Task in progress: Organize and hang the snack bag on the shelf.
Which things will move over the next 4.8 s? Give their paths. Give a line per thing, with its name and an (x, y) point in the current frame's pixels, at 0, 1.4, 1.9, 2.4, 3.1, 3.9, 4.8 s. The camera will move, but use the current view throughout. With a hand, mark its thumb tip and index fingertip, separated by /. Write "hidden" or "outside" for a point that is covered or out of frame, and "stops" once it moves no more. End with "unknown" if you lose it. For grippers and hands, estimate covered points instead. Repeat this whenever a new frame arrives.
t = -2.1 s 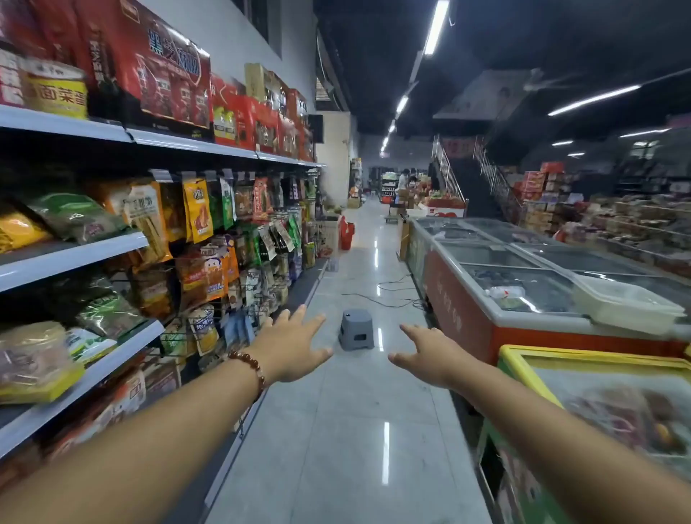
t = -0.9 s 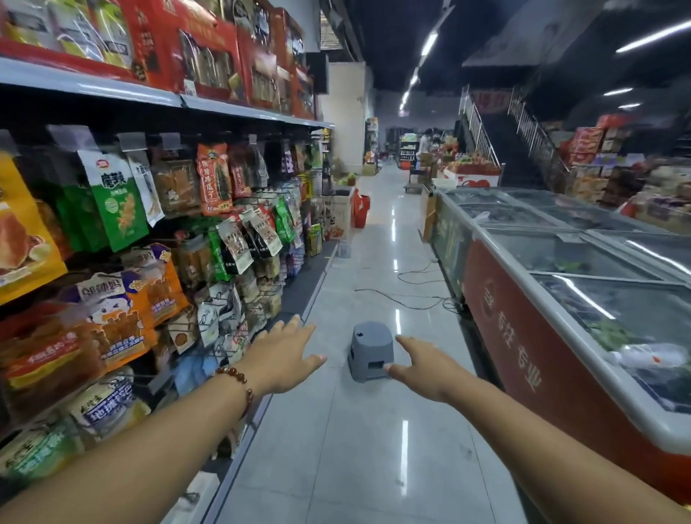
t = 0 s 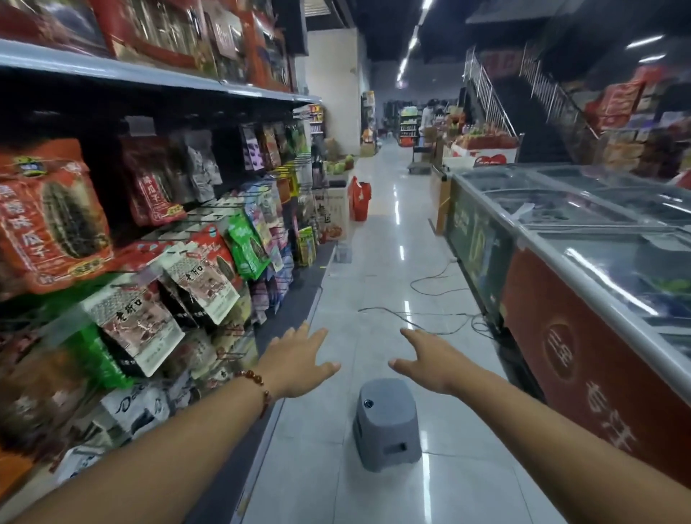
white sunflower seed bag: (134, 324) (134, 324) (134, 324) (134, 324) (134, 324) (134, 324) (152, 321)
left hand: (339, 360)/(325, 322) (289, 212)/(283, 201) (255, 228)/(243, 227) (250, 242)/(234, 241) (220, 271)/(198, 271) (156, 296)/(127, 298) (125, 299)/(129, 293)
right hand: (389, 357)/(403, 323) (296, 213)/(299, 207) (263, 215)/(250, 210) (254, 222)/(236, 217) (231, 245)/(208, 232) (185, 255)/(161, 235) (149, 269)/(144, 271)

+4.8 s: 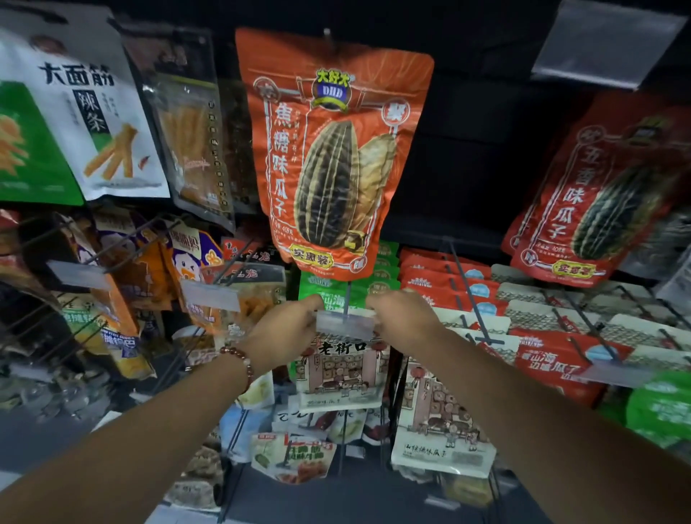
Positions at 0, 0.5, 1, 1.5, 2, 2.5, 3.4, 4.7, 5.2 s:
white sunflower seed bag: (342, 362) (335, 444) (435, 510) outside outside (643, 512) (590, 523) hidden hidden
red sunflower seed bag: (561, 370) (561, 370) (561, 370) (561, 370) (561, 370) (561, 370) (584, 424) hidden hidden
left hand: (310, 321)/(320, 321) (321, 399)/(309, 395) (457, 466)/(421, 466) (663, 517)/(625, 511) outside (685, 463)/(664, 478) (613, 469)/(614, 490) unknown
right hand: (380, 318)/(373, 314) (354, 380)/(355, 381) (499, 469)/(491, 469) outside outside (690, 414)/(663, 367) (622, 379)/(605, 375) unknown

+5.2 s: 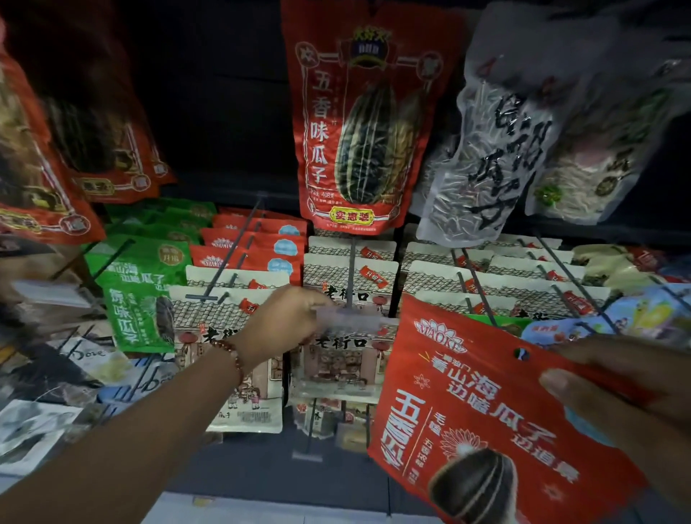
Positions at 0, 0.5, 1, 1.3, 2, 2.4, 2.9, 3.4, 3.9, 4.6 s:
red sunflower seed bag: hidden hidden hidden (450, 427) (386, 457) (269, 464) (106, 436) (107, 373) (122, 342) (141, 323)

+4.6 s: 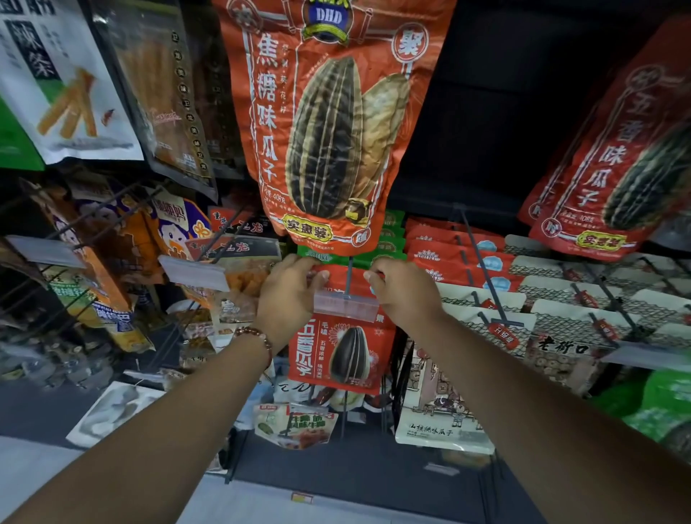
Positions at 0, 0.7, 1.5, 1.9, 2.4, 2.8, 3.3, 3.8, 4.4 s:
red sunflower seed bag: (343, 330) (328, 326) stops
white sunflower seed bag: (459, 380) (459, 380) (461, 381) (457, 380) (468, 398) (490, 414) (598, 473) outside outside
left hand: (326, 270)/(320, 267) (401, 419)/(394, 360) (455, 345)/(456, 295) (460, 333)/(447, 303) (460, 365)/(459, 356) (492, 381)/(471, 374) (602, 419)/(579, 421) outside/(690, 425) outside
right hand: (370, 267)/(374, 278) (444, 398)/(454, 350) (507, 338)/(502, 296) (495, 327)/(489, 313) (503, 360)/(515, 361) (536, 380)/(553, 383) (665, 436)/(676, 442) outside outside

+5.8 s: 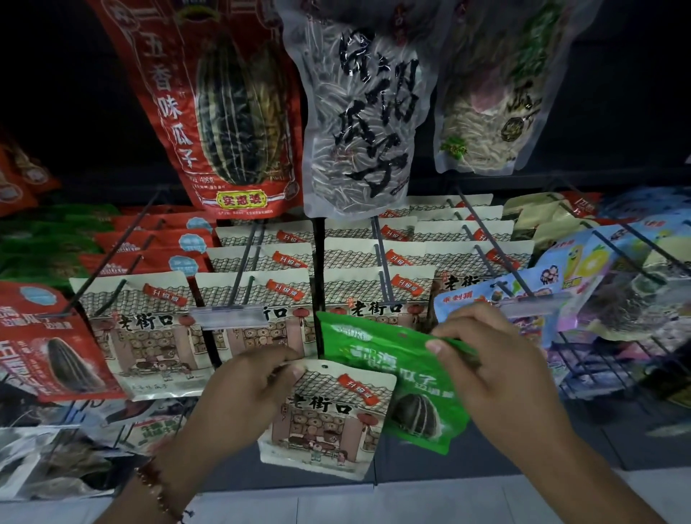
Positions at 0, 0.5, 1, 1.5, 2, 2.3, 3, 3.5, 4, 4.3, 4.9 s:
white sunflower seed bag: (327, 419) (346, 391) (363, 367) (378, 345) (385, 342) (376, 342) stops
green sunflower seed bag: (402, 378) (424, 391) (450, 405) (480, 422) (439, 444) (401, 438) (192, 452) (101, 423) (88, 468) (85, 472) (91, 440)
white sunflower seed bag: (146, 335) (146, 335) (146, 335) (146, 335) (146, 335) (146, 335) (146, 335) (146, 335) (141, 339) (140, 349) (123, 392)

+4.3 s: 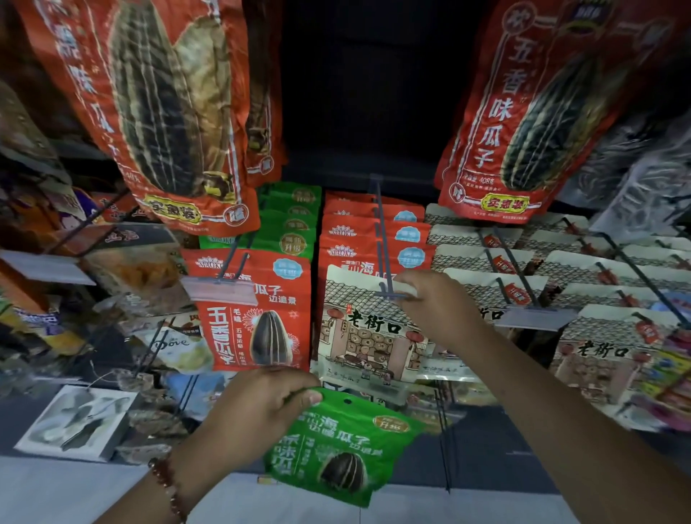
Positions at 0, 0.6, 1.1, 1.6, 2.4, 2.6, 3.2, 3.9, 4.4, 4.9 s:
green sunflower seed bag: (343, 445) (350, 415) hidden hidden (370, 326) stops
white sunflower seed bag: (373, 333) (434, 375) hidden hidden (518, 452) (497, 441) (459, 430) (530, 449) outside outside
left hand: (322, 392)/(327, 389) (327, 354)/(332, 350) unknown
right hand: (394, 292)/(390, 279) (456, 338)/(451, 330) unknown

